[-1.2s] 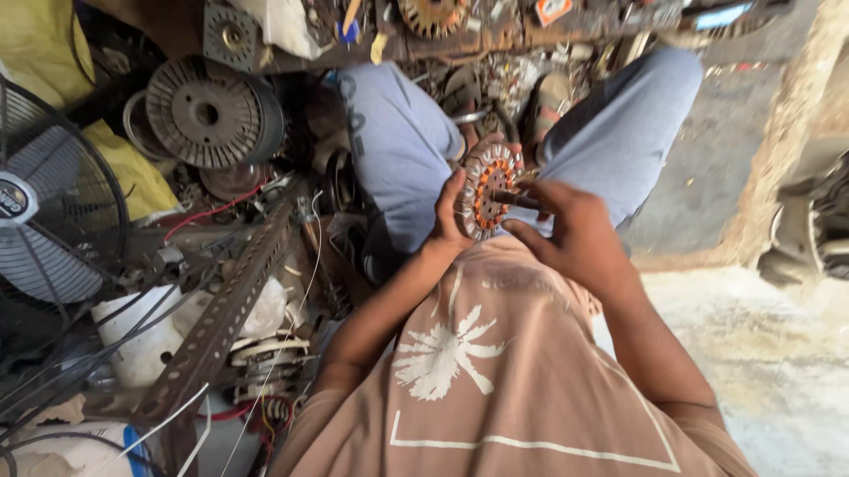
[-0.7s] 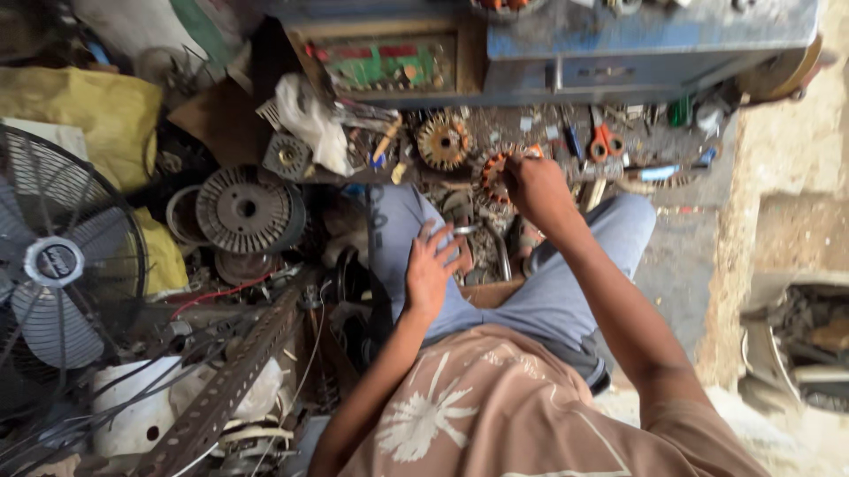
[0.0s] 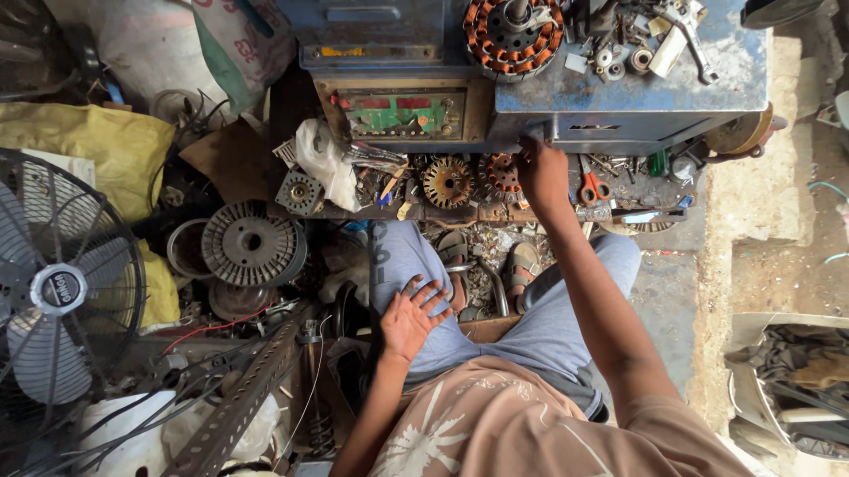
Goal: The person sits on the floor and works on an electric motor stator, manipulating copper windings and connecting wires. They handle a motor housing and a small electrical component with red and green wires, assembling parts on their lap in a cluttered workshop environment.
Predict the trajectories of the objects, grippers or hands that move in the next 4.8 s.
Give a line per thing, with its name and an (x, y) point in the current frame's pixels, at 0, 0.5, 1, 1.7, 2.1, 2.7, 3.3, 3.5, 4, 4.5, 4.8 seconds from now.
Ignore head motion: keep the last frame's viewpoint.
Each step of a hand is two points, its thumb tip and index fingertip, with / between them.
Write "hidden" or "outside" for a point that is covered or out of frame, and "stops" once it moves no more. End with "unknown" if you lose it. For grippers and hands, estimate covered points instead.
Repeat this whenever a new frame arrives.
large copper-wound stator with shaft and red wires: (512, 33) (504, 30) (473, 123) (473, 300) (480, 308) (469, 311) (456, 313) (451, 320) (447, 317) (448, 315) (504, 301)
left hand: (395, 293)/(421, 278) (404, 292)/(424, 275) (424, 298)/(441, 271) (428, 312)/(498, 268) (421, 311)/(509, 277) (417, 289)/(497, 288) (434, 283)/(484, 289) (429, 282)/(480, 291) (429, 290)/(465, 278) (441, 287)/(464, 271) (461, 289)/(476, 276)
right hand: (517, 154)/(519, 137) (536, 9)/outside (515, 91)/(527, 58) (543, 331)/(547, 320) (570, 304)/(575, 302) (518, 319)/(511, 290) (487, 318)/(491, 303) (488, 319)/(491, 310) (484, 307)/(490, 298) (498, 296)/(502, 284) (546, 264)/(540, 259)

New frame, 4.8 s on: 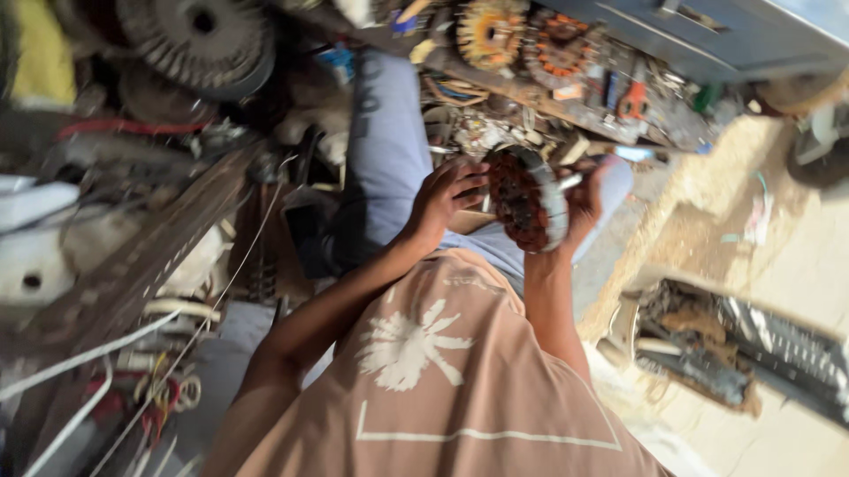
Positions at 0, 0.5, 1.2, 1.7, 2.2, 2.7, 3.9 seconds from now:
large copper-wound stator with shaft and red wires: (525, 199) (547, 201) (539, 196) (482, 194) (489, 193) (508, 198) (478, 184)
left hand: (455, 169)/(472, 160) (498, 177)/(512, 165) (480, 164)/(504, 155) (464, 152)/(519, 169) (455, 175)/(463, 162) (476, 197)/(482, 157) (437, 153)/(482, 151)
right hand: (566, 171)/(560, 164) (513, 188)/(520, 161) (564, 171)/(555, 166) (589, 187)/(567, 182) (551, 177)/(535, 176) (525, 176)/(513, 163) (547, 180)/(523, 180)

